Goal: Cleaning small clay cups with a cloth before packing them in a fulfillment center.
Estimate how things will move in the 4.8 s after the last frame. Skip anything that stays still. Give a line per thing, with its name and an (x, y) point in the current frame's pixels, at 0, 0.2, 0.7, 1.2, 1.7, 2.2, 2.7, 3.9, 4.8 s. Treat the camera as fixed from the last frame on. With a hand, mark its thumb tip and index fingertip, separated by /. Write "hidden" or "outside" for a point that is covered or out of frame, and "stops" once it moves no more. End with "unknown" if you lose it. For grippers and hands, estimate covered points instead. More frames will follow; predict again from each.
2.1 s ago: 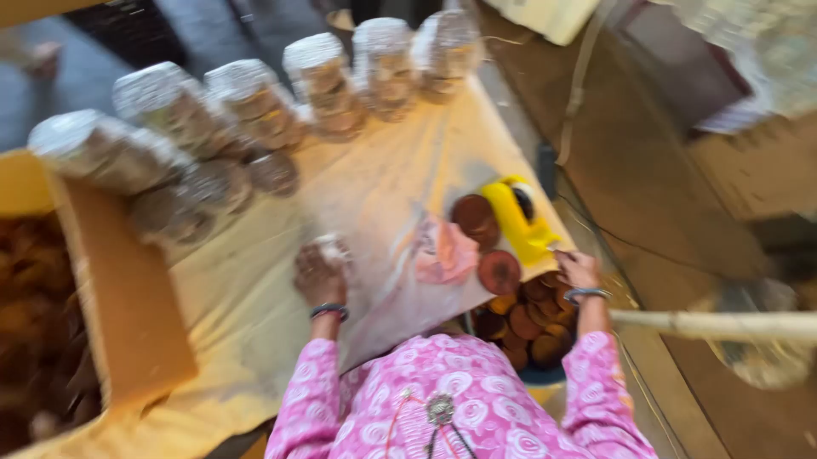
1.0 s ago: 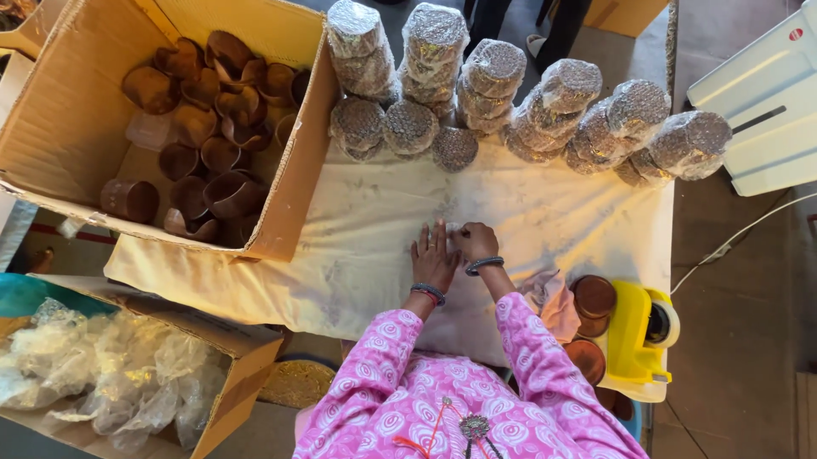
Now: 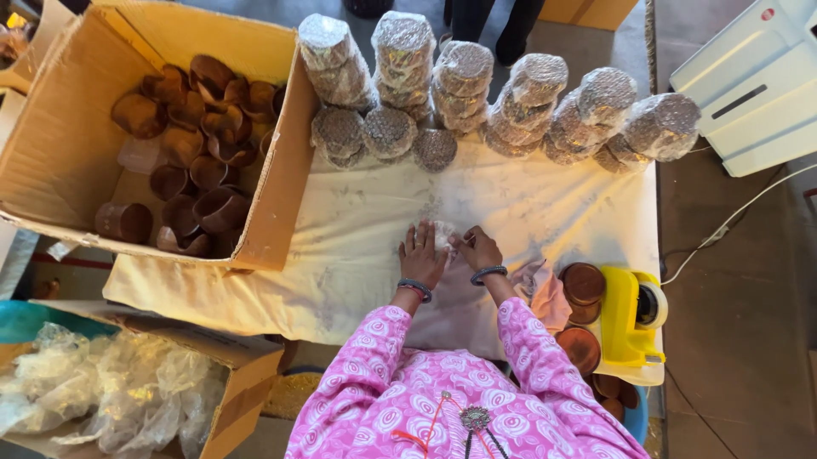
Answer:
right hand: (451, 239)/(469, 238) (477, 252)/(483, 243) (653, 361)/(648, 362) (645, 343)/(644, 344) (655, 366)/(650, 367) (657, 386)/(661, 388) (510, 278)/(509, 277) (440, 244)/(448, 233) (446, 236)/(450, 225)

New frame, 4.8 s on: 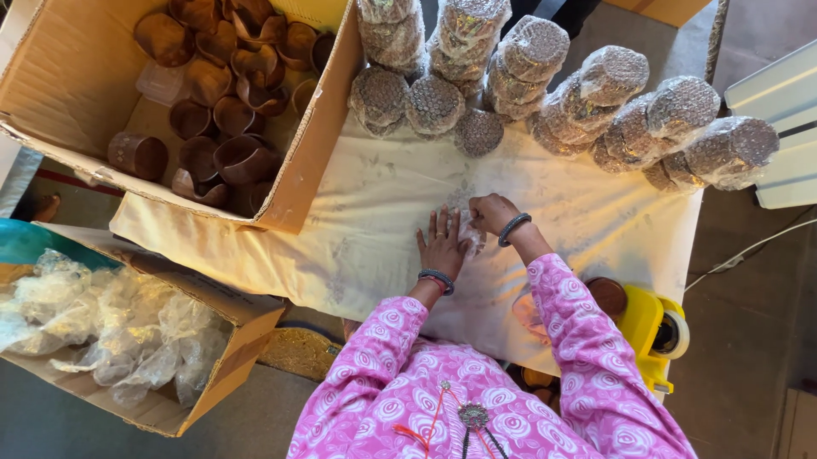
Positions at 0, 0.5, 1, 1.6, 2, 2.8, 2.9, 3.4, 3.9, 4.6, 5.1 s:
bubble-wrapped clay cup: (465, 231) (465, 232) (457, 234) (454, 241) (442, 259) (509, 224) (522, 202) (524, 167) (525, 164) (521, 156) (522, 158)
left hand: (467, 242)/(457, 209) (467, 241)/(455, 209) (430, 223)/(417, 206) (419, 224)/(429, 224) (404, 230)/(445, 222) (404, 248)/(418, 263) (408, 259)/(417, 273) (413, 270)/(421, 285) (415, 272)/(422, 288) (411, 267)/(419, 285) (412, 266)/(419, 282)
right hand: (471, 225)/(477, 213) (470, 217)/(485, 220) (490, 240)/(485, 242) (466, 259)/(480, 237) (463, 288)/(465, 272) (516, 233)/(516, 235) (526, 212)/(526, 212) (535, 172)/(533, 174) (537, 169)/(539, 167) (496, 177)/(518, 142) (498, 177)/(526, 148)

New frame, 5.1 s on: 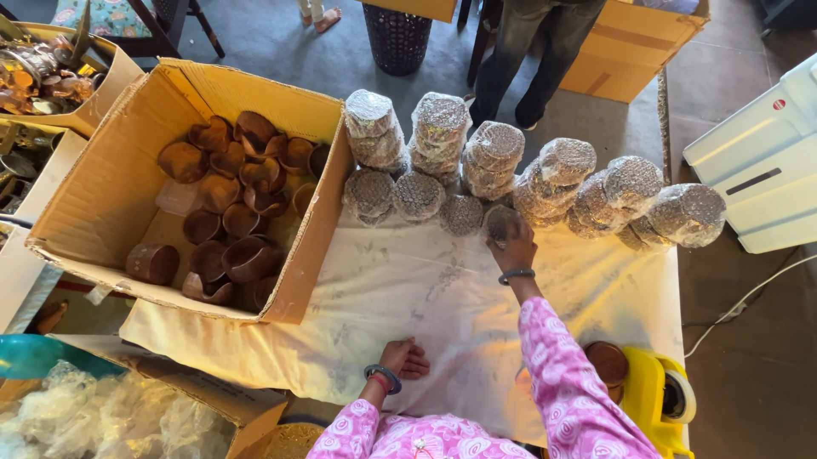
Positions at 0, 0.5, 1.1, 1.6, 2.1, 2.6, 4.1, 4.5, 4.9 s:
pink cloth: (523, 380) (581, 398) (547, 391) (500, 377) (472, 349) (463, 337) (458, 330) stops
left hand: (413, 335)/(422, 352) (410, 330)/(419, 346) (423, 363)/(431, 372) (401, 337)/(408, 320) (154, 279)/(161, 264) (137, 264)/(144, 252) (267, 253)/(273, 243) (325, 177)/(331, 168) (328, 182)/(326, 177)
right hand: (485, 243)/(506, 215) (517, 366)/(534, 344) (537, 360)/(534, 337) (487, 339)/(495, 317) (487, 326)/(500, 314) (495, 326)/(506, 317) (495, 329)/(507, 321) (492, 338)/(505, 325) (493, 342)/(505, 329)

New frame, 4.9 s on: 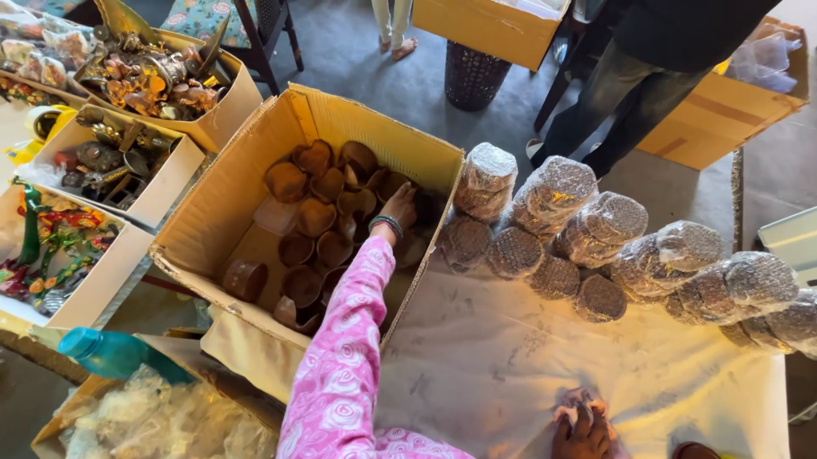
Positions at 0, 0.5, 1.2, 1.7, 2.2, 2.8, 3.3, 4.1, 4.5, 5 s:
pink cloth: (582, 411) (580, 401) (577, 393) (574, 394) (571, 395) (523, 381) (524, 355) (510, 381) (535, 395) (508, 376)
dark brown clay cup: (424, 207) (373, 217) (368, 270) (357, 288) (506, 345) (509, 351) (512, 366) (502, 390) (528, 384) (504, 392)
left hand: (410, 214)/(407, 209) (357, 234)/(360, 233) (363, 254)/(369, 242) (354, 273)/(356, 267) (498, 326)/(503, 320) (504, 348)/(510, 345) (503, 356)/(506, 351) (486, 408)/(493, 389) (513, 410)/(515, 393) (497, 403)/(502, 402)
right hand: (566, 410)/(582, 400) (561, 405)/(578, 393) (559, 398)/(573, 385) unknown

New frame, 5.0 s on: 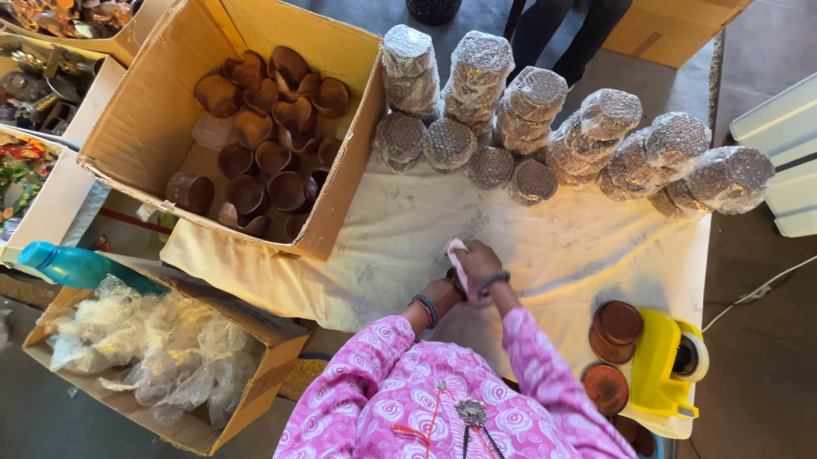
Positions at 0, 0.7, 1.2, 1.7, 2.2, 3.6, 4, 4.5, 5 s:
pink cloth: (460, 263) (467, 267) (484, 282) (469, 260) (472, 280) (448, 254) (467, 248) (446, 262) (449, 259)
dark brown clay cup: (456, 277) (457, 275) (467, 257) (460, 264) (465, 259) (468, 256) (456, 261) (447, 250) (444, 253)
left hand: (456, 293)/(461, 292) (446, 303)/(456, 295) (466, 281)/(471, 268) (464, 294)/(467, 284) (466, 286)/(469, 279) (420, 267)/(422, 254) (446, 254)/(440, 234) (438, 228)/(463, 241) (434, 230)/(460, 242)
right hand: (456, 248)/(458, 243) (468, 254)/(471, 245) (492, 271)/(490, 272) (470, 253)/(477, 240) (475, 277)/(482, 278) (444, 283)/(448, 257) (457, 250)/(457, 251) (448, 265)/(447, 251) (447, 274)/(444, 268)

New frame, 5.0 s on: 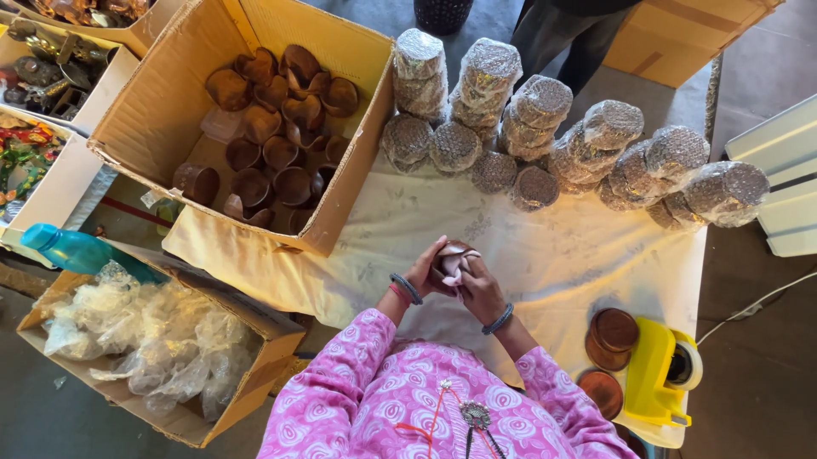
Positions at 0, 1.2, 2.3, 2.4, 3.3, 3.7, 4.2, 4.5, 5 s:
pink cloth: (456, 266) (471, 258) (450, 287) (471, 275) (469, 259) (455, 295) (475, 252) (485, 258) (466, 262)
dark brown clay cup: (451, 260) (459, 268) (455, 272) (449, 280) (448, 274) (455, 263) (454, 270) (455, 262) (446, 269)
left hand: (442, 237)/(467, 251) (454, 247)/(455, 226) (459, 251)/(469, 263) (459, 257)/(468, 240) (458, 253)/(464, 247) (461, 255)/(460, 236) (453, 247)/(460, 232) (445, 240)/(462, 232) (444, 242)/(462, 247)
right hand: (454, 281)/(451, 275) (467, 261)/(460, 253) (440, 301)/(446, 292) (452, 292)/(450, 277) (470, 292)/(459, 271) (455, 305)/(450, 287) (473, 270)/(480, 254) (476, 270)/(478, 259) (471, 283)/(474, 267)

